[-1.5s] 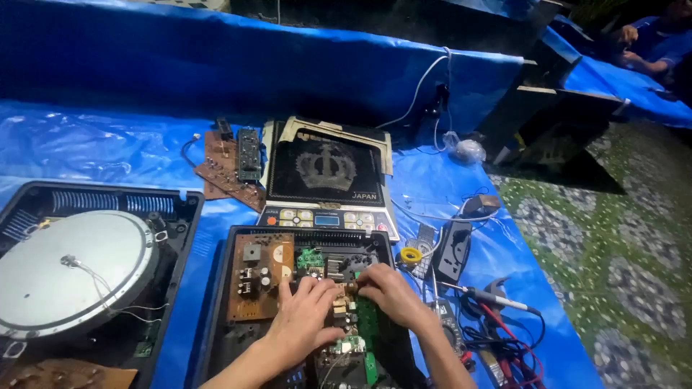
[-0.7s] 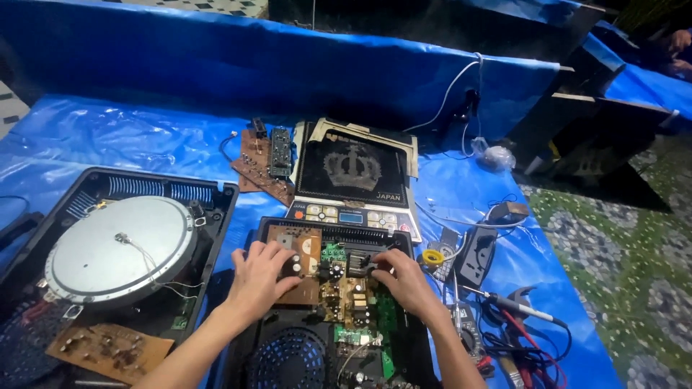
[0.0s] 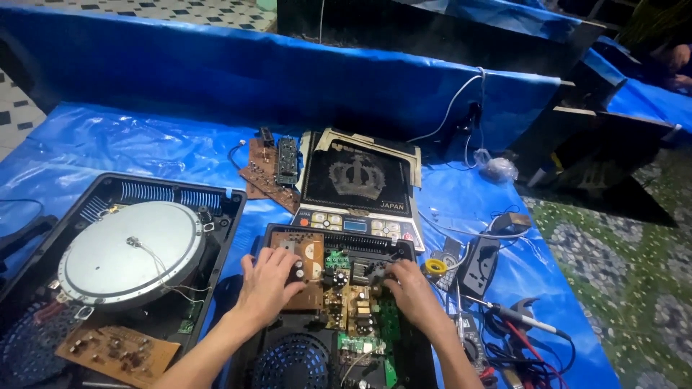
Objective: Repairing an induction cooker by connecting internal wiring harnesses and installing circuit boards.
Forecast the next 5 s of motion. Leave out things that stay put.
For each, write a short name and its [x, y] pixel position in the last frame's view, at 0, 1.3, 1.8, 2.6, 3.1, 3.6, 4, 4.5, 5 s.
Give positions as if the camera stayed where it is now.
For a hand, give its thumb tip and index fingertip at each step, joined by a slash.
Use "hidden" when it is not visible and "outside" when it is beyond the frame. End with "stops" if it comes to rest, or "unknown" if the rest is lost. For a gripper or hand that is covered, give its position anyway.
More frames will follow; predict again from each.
long dark grey circuit board: [287, 160] [287, 146] [315, 291] outside outside [297, 382] [319, 361] stops
left hand: [302, 286]/[298, 266] [278, 157]/[279, 161] [273, 321]/[281, 302] outside outside outside/[287, 384] outside/[287, 376] [337, 332]/[336, 315] [383, 295]/[376, 286]
right hand: [385, 281]/[383, 274] [387, 279]/[387, 281] [387, 271]/[384, 266] [323, 386]/[313, 357] [343, 364]/[334, 348] [401, 321]/[397, 308] [396, 311]/[393, 305] [393, 289]/[389, 287] [390, 294]/[387, 289]

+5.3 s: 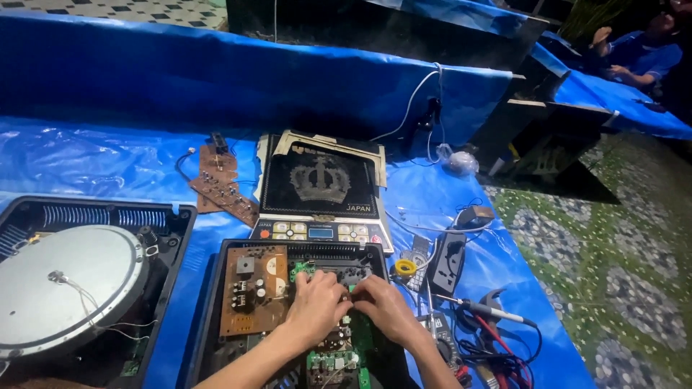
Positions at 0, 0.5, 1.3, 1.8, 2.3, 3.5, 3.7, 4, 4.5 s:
left hand: [352, 303]/[342, 299] [350, 305]/[341, 301] [336, 345]/[326, 303] stops

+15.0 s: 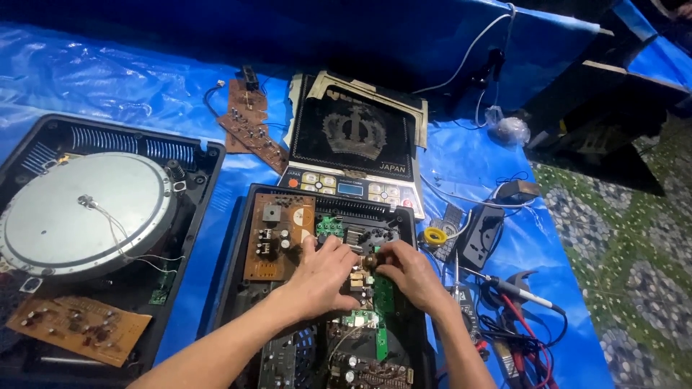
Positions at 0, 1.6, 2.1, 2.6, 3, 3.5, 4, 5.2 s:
right hand: [378, 267]/[378, 254] [381, 259]/[383, 256] [335, 302]/[326, 270] [332, 304]/[324, 270] [346, 288]/[347, 261] [363, 278]/[363, 265] [369, 288]/[366, 273] [383, 297]/[381, 280]

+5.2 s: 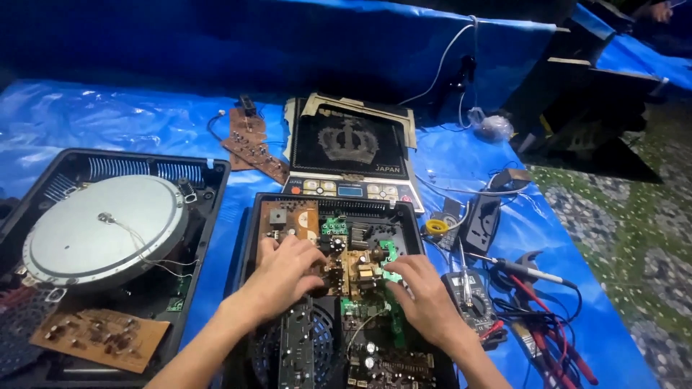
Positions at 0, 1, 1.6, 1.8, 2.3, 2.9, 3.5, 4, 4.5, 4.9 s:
left hand: [324, 285]/[325, 267] [320, 301]/[319, 282] [318, 293]/[308, 290] [318, 291]/[307, 293] [314, 291]/[310, 288] [323, 295]/[316, 279] [332, 290]/[331, 273] [357, 292]/[355, 264] [371, 291]/[365, 269] [371, 291]/[363, 272]
right hand: [389, 285]/[385, 269] [354, 293]/[356, 260] [338, 298]/[334, 280] [341, 293]/[336, 281] [341, 292]/[335, 280] [343, 291]/[340, 274] [381, 259]/[376, 259] [387, 255]/[385, 249] stops

